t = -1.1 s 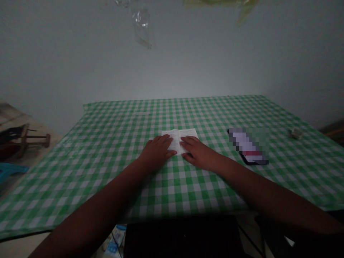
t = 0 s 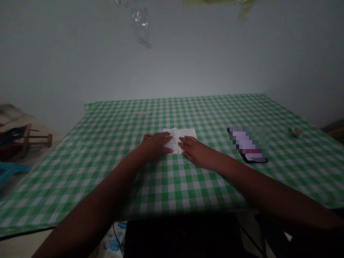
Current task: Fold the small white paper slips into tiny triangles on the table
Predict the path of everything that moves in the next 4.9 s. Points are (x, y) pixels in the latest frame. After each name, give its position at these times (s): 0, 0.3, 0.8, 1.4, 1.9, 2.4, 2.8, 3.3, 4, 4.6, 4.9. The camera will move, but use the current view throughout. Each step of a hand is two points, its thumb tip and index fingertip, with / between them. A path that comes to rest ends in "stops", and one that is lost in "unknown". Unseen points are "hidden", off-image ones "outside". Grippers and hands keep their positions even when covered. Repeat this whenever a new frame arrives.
white printed paper slip: (170, 141) (170, 141) (172, 143) (171, 145) (169, 145) (169, 144) (166, 145) (167, 144) (168, 145) (178, 161) (188, 160)
white printed paper slip: (188, 140) (188, 141) (188, 141) (188, 143) (187, 143) (188, 143) (191, 143) (189, 142) (188, 139) (187, 130) (182, 132)
left hand: (170, 150)/(172, 137) (170, 150)/(171, 138) (173, 140)/(173, 133) (175, 144)/(176, 134) (174, 144)/(174, 133) (173, 144)/(172, 134) (170, 144)/(170, 134) (173, 143)/(172, 136) (173, 147)/(171, 146) (182, 160)/(182, 161) (179, 156)/(185, 157)
right hand: (182, 153)/(177, 145) (182, 153)/(177, 146) (181, 152)/(177, 149) (180, 151)/(179, 139) (180, 152)/(179, 138) (181, 152)/(180, 139) (183, 150)/(182, 138) (181, 150)/(182, 142) (186, 153)/(188, 150) (189, 149)/(183, 138) (187, 148)/(181, 138)

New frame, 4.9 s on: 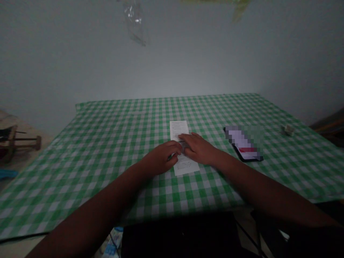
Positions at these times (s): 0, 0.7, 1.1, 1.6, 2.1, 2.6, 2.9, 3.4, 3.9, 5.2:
white printed paper slip: (185, 161) (184, 157) (185, 149) (182, 148) (179, 146) (177, 146) (181, 149) (183, 150) (179, 150) (183, 148)
white printed paper slip: (179, 132) (166, 134) (147, 136) stops
left hand: (176, 156)/(182, 157) (168, 144)/(167, 137) (157, 143)/(151, 138) (177, 161)/(178, 151) (178, 164)/(176, 149) (180, 159)/(177, 154) (175, 157)/(177, 152) (173, 156)/(179, 149) (169, 149)/(176, 143) (175, 157)/(181, 151)
right hand: (184, 148)/(178, 138) (182, 157)/(180, 155) (181, 159)/(181, 147) (188, 163)/(179, 147) (190, 157)/(186, 151) (187, 153)/(181, 152) (190, 148)/(189, 152) (185, 150)/(182, 135) (184, 154)/(186, 153) (187, 156)/(181, 151)

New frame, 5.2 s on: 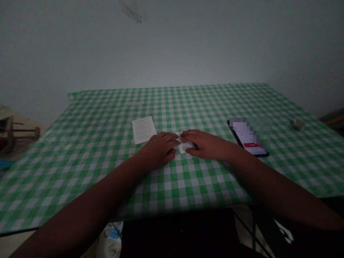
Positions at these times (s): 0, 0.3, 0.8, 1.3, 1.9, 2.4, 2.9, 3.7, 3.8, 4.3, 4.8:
white printed paper slip: (183, 143) (178, 141) (180, 137) (179, 138) (179, 138) (178, 134) stops
left hand: (174, 152)/(181, 145) (170, 145)/(176, 140) (177, 148)/(178, 136) (174, 148)/(176, 141) (170, 146)/(175, 137) (169, 141)/(171, 138) stops
right hand: (187, 151)/(181, 145) (179, 149)/(176, 141) (177, 145)/(177, 139) (181, 147)/(173, 144) (181, 148)/(174, 146) (178, 143)/(173, 140) (179, 144)/(174, 141) (179, 145)/(173, 142) (179, 145)/(173, 142) (179, 145)/(171, 143) (179, 145)/(171, 136)

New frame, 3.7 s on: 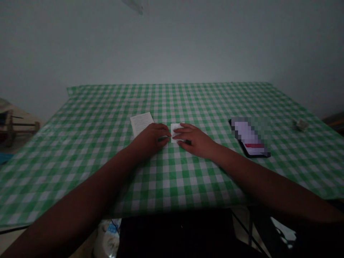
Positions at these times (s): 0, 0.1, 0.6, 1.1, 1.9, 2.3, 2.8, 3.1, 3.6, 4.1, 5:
left hand: (169, 140)/(173, 138) (169, 139)/(172, 138) (172, 139)/(171, 139) (171, 139)/(171, 138) (169, 137)/(173, 129) (165, 134)/(171, 130) (164, 135)/(172, 131) (162, 134)/(171, 130) (168, 133)/(171, 127) (176, 138)/(172, 128) (176, 141)/(172, 129)
right hand: (179, 143)/(172, 140) (179, 142)/(172, 140) (178, 143)/(171, 140) (178, 142)/(171, 134) (179, 143)/(172, 133) (180, 143)/(173, 135) (180, 144)/(173, 136) (181, 144)/(173, 135) (181, 144)/(173, 135) (181, 138)/(173, 137) (189, 140)/(183, 133)

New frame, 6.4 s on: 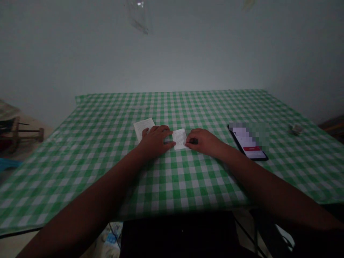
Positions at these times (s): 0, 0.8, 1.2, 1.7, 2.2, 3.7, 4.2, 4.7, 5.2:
left hand: (175, 143)/(173, 133) (175, 143)/(173, 133) (175, 144)/(173, 133) (174, 142)/(173, 133) (174, 143)/(173, 133) (176, 146)/(173, 134) (173, 146)/(175, 141) stops

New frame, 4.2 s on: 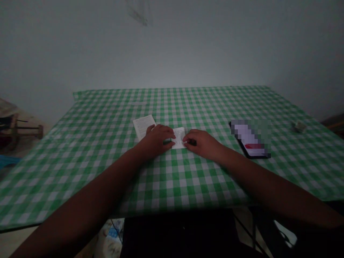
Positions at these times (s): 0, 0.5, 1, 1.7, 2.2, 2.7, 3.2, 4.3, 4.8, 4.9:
right hand: (185, 145)/(183, 144) (189, 145)/(186, 145) (186, 146)/(187, 148) (188, 146)/(186, 148) (188, 143)/(186, 143) (187, 141)/(187, 144) (186, 142)/(186, 143) (186, 136)/(183, 136) (186, 138)/(184, 140) (185, 139)/(183, 139)

